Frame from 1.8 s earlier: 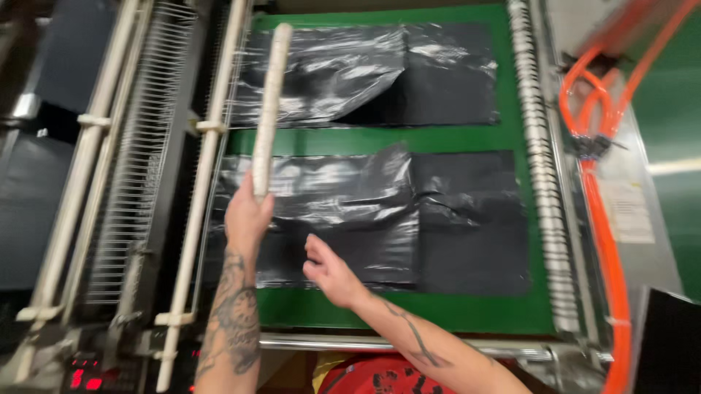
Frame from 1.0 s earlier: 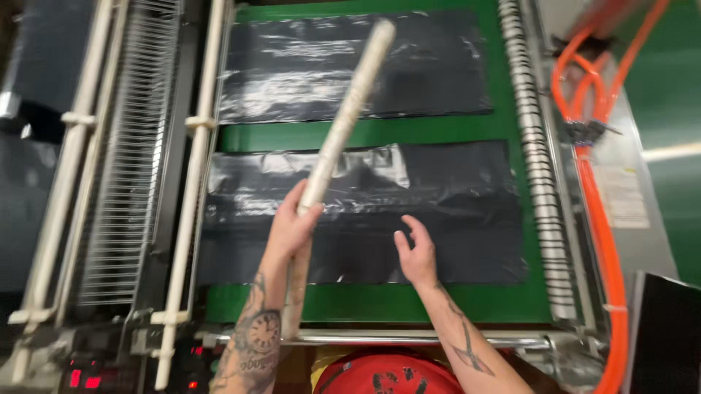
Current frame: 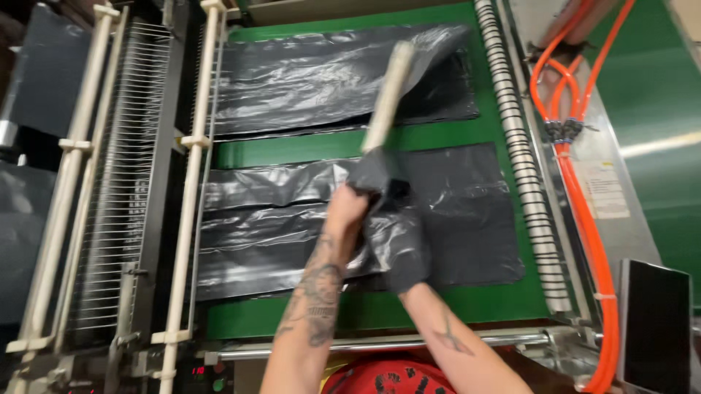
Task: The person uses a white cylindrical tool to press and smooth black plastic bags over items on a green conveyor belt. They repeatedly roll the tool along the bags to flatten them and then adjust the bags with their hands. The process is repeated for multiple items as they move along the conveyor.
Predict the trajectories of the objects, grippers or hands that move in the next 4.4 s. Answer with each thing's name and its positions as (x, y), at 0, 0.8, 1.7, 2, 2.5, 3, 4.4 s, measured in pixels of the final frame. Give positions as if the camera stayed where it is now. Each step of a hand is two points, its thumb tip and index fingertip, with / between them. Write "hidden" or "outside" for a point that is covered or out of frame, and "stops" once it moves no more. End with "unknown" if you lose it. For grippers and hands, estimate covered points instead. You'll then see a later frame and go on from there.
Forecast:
white cylindrical stick: (380, 126) (240, 167) (397, 144) (413, 155) (213, 178) (240, 145) (187, 174)
left hand: (370, 192)/(363, 184) (249, 244)/(223, 218) (395, 190)/(384, 164) (403, 203)/(390, 176) (232, 256)/(201, 236) (255, 208)/(231, 189) (210, 247)/(179, 226)
right hand: (391, 227)/(395, 219) (342, 249)/(341, 232) (429, 233)/(437, 219) (487, 224)/(498, 220) (324, 259)/(320, 243) (287, 269)/(293, 242) (269, 299)/(260, 281)

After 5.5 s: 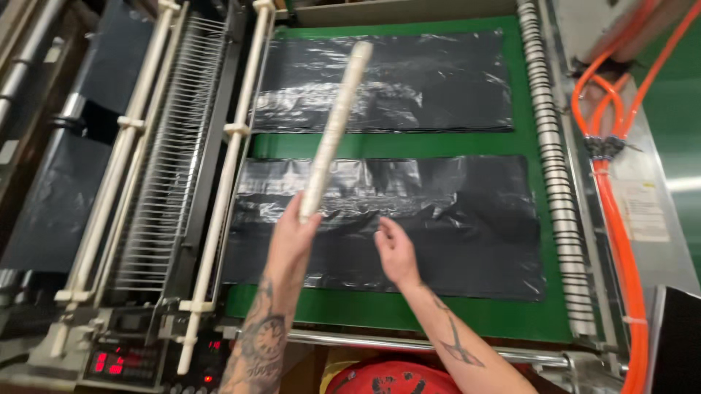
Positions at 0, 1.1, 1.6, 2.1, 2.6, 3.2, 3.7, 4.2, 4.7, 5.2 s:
white cylindrical stick: (326, 153) (308, 183) (276, 190) (244, 197) (227, 195) (377, 123) (358, 179) (261, 171) (249, 155) (297, 122)
left hand: (322, 216)/(305, 191) (303, 251)/(288, 229) unknown
right hand: (379, 233)/(381, 219) (398, 298)/(392, 288) (402, 306)/(399, 302) (363, 268)/(362, 257) (362, 302)/(357, 301) (376, 218)/(379, 203) (421, 258)/(438, 235) (428, 267)/(443, 244) (362, 276)/(368, 252) (313, 251)/(323, 227)

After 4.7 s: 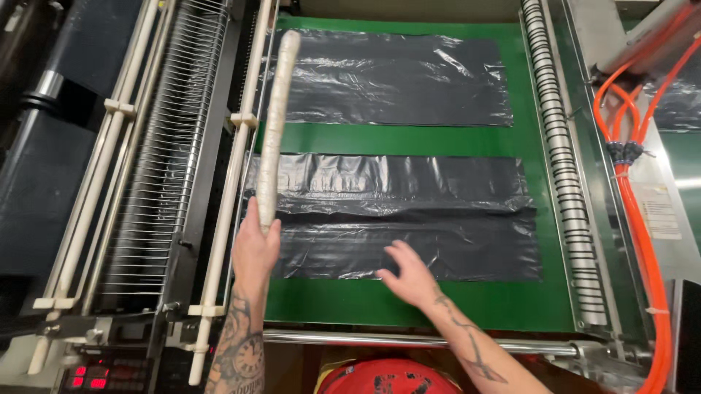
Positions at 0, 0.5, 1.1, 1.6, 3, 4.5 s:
white cylindrical stick: (272, 148) (321, 115) (434, 169) (244, 143) (331, 139) (349, 154)
left hand: (277, 221)/(254, 197) (326, 173)/(308, 152) (430, 196)/(416, 176) (256, 227)/(229, 200) (338, 194)/(315, 173) (347, 214)/(326, 186)
right hand: (382, 273)/(387, 249) (336, 249)/(343, 224) (462, 228)/(478, 214) (331, 280)/(326, 261) (372, 242)/(374, 227) (399, 242)/(406, 223)

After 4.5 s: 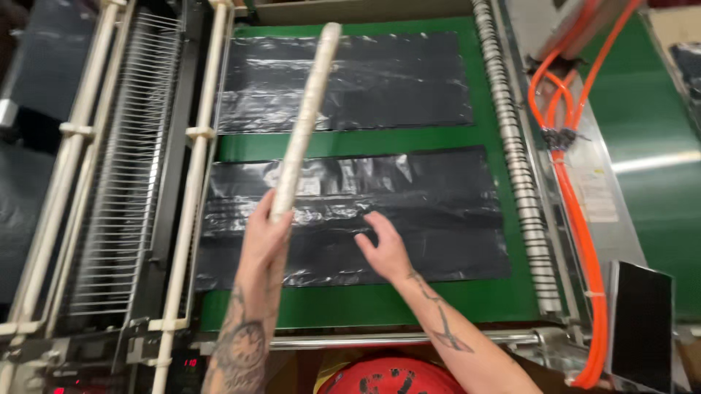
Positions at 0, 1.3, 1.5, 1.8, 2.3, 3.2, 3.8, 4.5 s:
white cylindrical stick: (296, 153) (426, 142) (368, 134) (226, 120) (224, 120) (368, 126) (190, 132) (430, 142)
left hand: (297, 213)/(278, 187) (406, 195)/(396, 170) (360, 186)/(346, 162) (241, 200)/(214, 173) (238, 191)/(213, 167) (336, 201)/(331, 157) (210, 202)/(184, 181) (408, 192)/(399, 170)
right hand: (359, 236)/(366, 217) (458, 209)/(476, 203) (417, 212)/(430, 200) (319, 233)/(322, 212) (270, 267)/(272, 242) (358, 226)/(369, 204) (262, 278)/(260, 256) (472, 219)/(488, 215)

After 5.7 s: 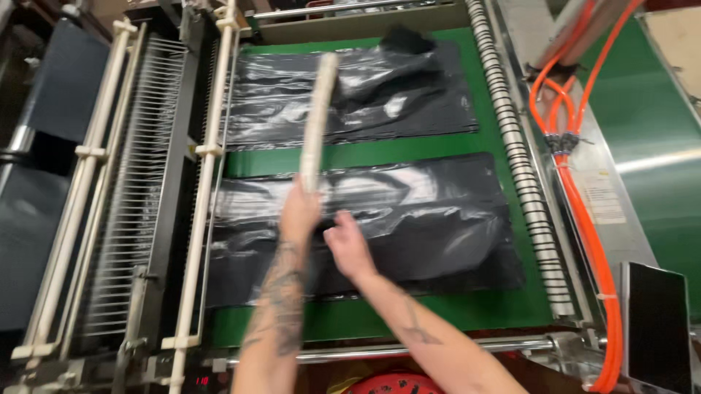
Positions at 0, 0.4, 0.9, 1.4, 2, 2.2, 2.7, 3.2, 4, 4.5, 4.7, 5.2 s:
white cylindrical stick: (314, 137) (411, 175) (250, 197) (216, 148) (426, 175) (366, 172) (191, 175) (317, 136) (295, 166) (195, 167) (218, 152) (267, 222)
left hand: (320, 194)/(301, 175) (409, 195)/(401, 180) (259, 276)/(239, 252) (238, 220)/(212, 201) (416, 207)/(405, 185) (359, 211)/(347, 192) (218, 252)/(189, 229) (323, 195)/(309, 176) (299, 235)/(280, 212) (213, 241)/(186, 219) (231, 232)/(207, 213) (276, 314)/(253, 293)
right hand: (331, 233)/(340, 216) (489, 220)/(491, 221) (340, 225)/(338, 216) (279, 267)/(281, 248) (490, 226)/(493, 224) (442, 219)/(443, 213) (285, 273)/(276, 262) (338, 225)/(341, 211) (374, 220)/(381, 204) (245, 328)/(237, 306) (279, 324)/(272, 297) (377, 286)/(371, 280)

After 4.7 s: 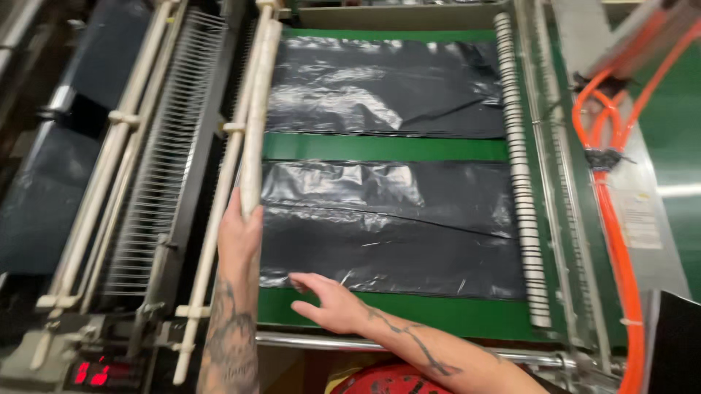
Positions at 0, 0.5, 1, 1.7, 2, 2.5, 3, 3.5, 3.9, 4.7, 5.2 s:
white cylindrical stick: (256, 131) (294, 205) (248, 189) (242, 163) (241, 157) (430, 140) (376, 179) (258, 135) (235, 120) (409, 150) (392, 147)
left hand: (260, 211)/(239, 189) (294, 296)/(273, 273) (264, 280)/(237, 258) (248, 234)/(227, 208) (246, 224)/(224, 201) (409, 200)/(401, 177) (363, 220)/(354, 198) (257, 202)/(244, 175) (240, 185)/(226, 160) (402, 189)/(394, 170) (378, 207)/(376, 186)
right hand: (298, 305)/(293, 279) (395, 282)/(388, 275) (378, 262)/(377, 249) (388, 262)/(384, 260) (349, 281)/(340, 271) (431, 211)/(436, 212) (434, 216)/(442, 208) (347, 204)/(350, 196) (300, 217)/(303, 206) (432, 206)/(437, 202) (407, 242)/(415, 226)

